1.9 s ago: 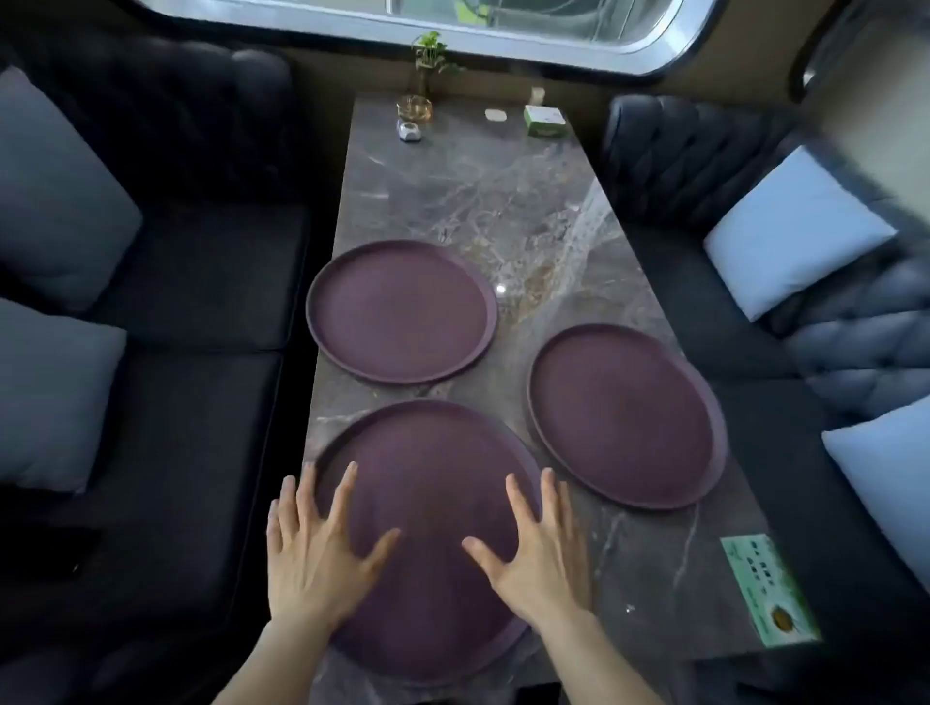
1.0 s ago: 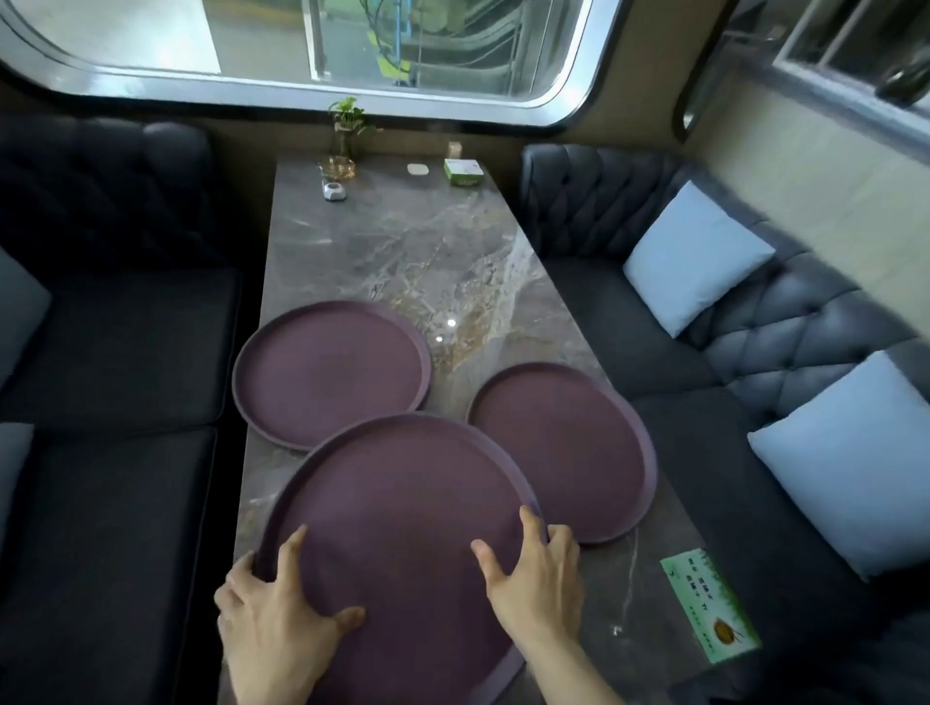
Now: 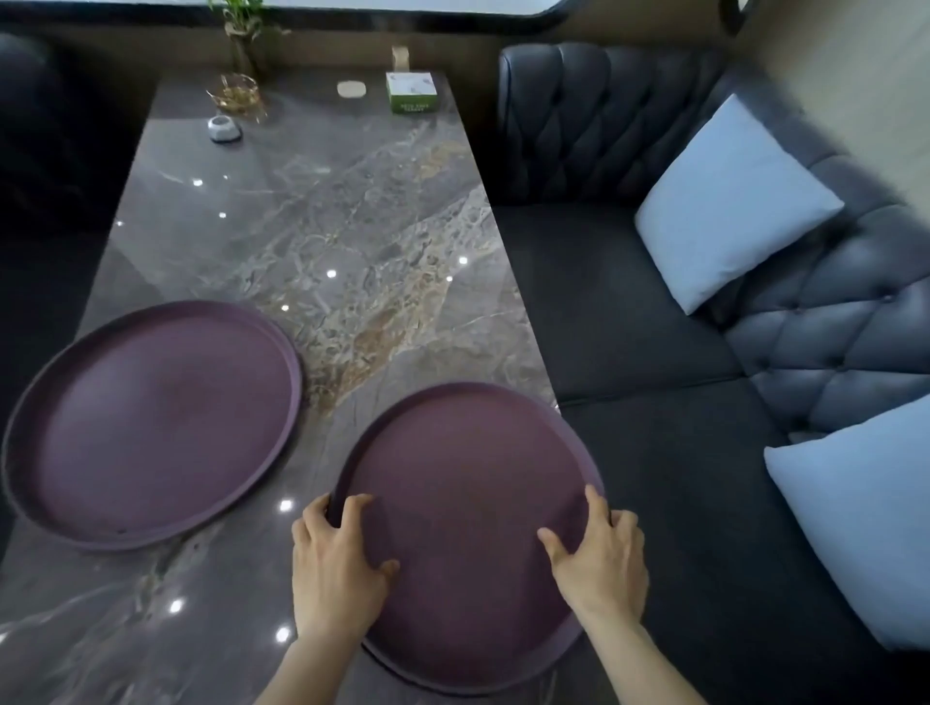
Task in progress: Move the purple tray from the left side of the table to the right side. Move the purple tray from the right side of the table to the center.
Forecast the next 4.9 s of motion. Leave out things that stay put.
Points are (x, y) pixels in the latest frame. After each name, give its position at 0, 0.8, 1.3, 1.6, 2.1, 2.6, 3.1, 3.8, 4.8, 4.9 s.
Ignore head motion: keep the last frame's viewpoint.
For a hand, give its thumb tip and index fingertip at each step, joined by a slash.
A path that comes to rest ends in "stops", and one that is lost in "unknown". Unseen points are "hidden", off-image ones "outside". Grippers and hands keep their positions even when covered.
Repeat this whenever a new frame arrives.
round purple tray: (154, 423) (154, 423) (154, 423) (158, 422) (156, 426) (334, 452) (456, 538) (466, 540) stops
left hand: (401, 566)/(372, 499) (393, 563)/(354, 503) (140, 457)/(125, 468) (29, 423)/outside outside (169, 405)/(157, 381) (343, 513)/(328, 481) (346, 518)/(330, 495) (321, 511)/(332, 486) (321, 514)/(332, 489)
right hand: (542, 529)/(595, 487) (537, 534)/(611, 485) (365, 435)/(383, 424) (227, 393)/(297, 360) (244, 395)/(305, 365) (473, 454)/(483, 438) (596, 556)/(599, 532) (604, 551)/(612, 528) stops

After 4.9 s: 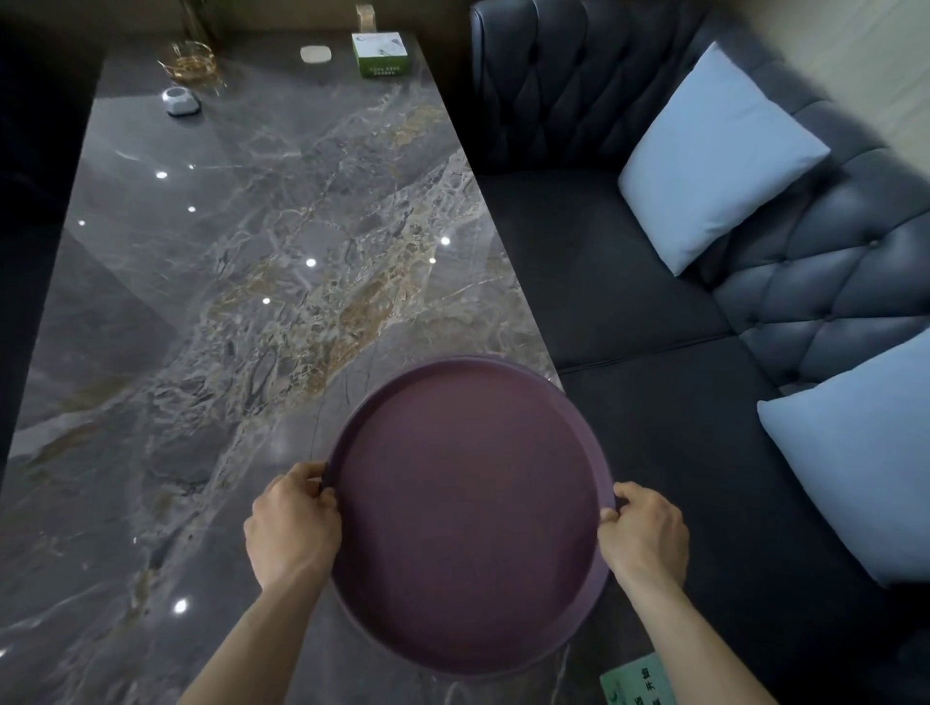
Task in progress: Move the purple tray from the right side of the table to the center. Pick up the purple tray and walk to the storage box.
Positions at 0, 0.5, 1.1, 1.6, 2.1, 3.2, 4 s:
round purple tray: (469, 513) (471, 512) (469, 499) (470, 502) (470, 503) (419, 453) hidden
left hand: (319, 494)/(329, 468) (321, 492)/(327, 470) (326, 481)/(321, 462) (328, 481)/(327, 460) (332, 489)/(321, 469) (249, 414)/(174, 350) unknown
right hand: (611, 509)/(617, 486) (607, 507)/(616, 490) (608, 496)/(618, 475) (606, 495)/(615, 475) (605, 498)/(615, 475) (569, 367)/(596, 340) unknown

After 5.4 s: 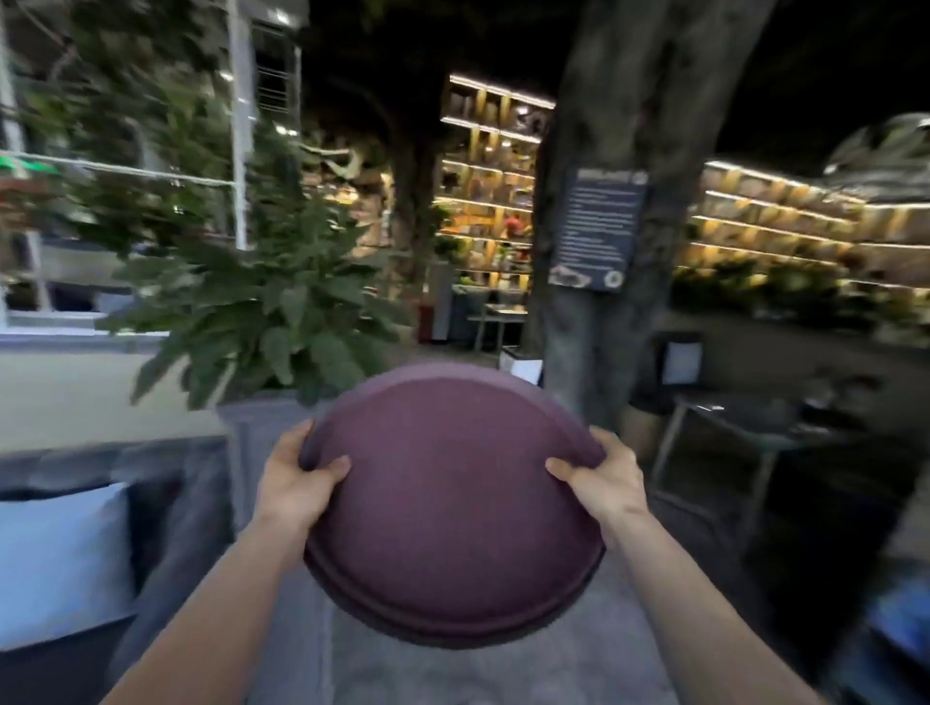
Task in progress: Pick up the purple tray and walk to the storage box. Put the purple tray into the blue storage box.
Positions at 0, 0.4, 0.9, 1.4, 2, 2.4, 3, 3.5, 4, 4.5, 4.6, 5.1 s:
round purple tray: (455, 499) (780, 597) outside outside outside outside outside outside outside stops
round purple tray: (455, 513) (778, 612) hidden hidden hidden hidden hidden hidden hidden hidden hidden hidden
left hand: (349, 460)/(317, 425) (665, 508)/(645, 465) (836, 586)/(815, 534) (856, 600)/(839, 556) outside outside outside outside outside outside stops
right hand: (546, 463)/(578, 431) outside outside outside outside outside outside outside outside outside outside outside

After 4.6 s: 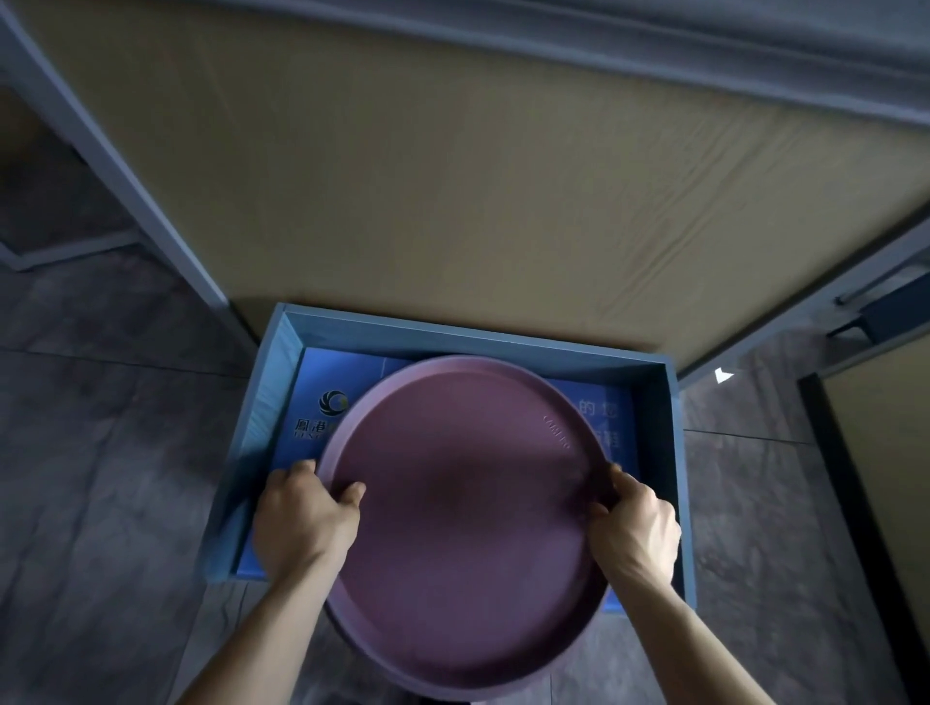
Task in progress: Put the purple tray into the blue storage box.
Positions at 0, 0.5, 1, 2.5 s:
left hand: (361, 484)/(314, 481) (363, 483)/(315, 480) (363, 484)/(324, 487) (339, 490)/(314, 480)
right hand: (603, 508)/(600, 473) (608, 508)/(604, 462) (609, 507)/(612, 461) (604, 505)/(607, 502)

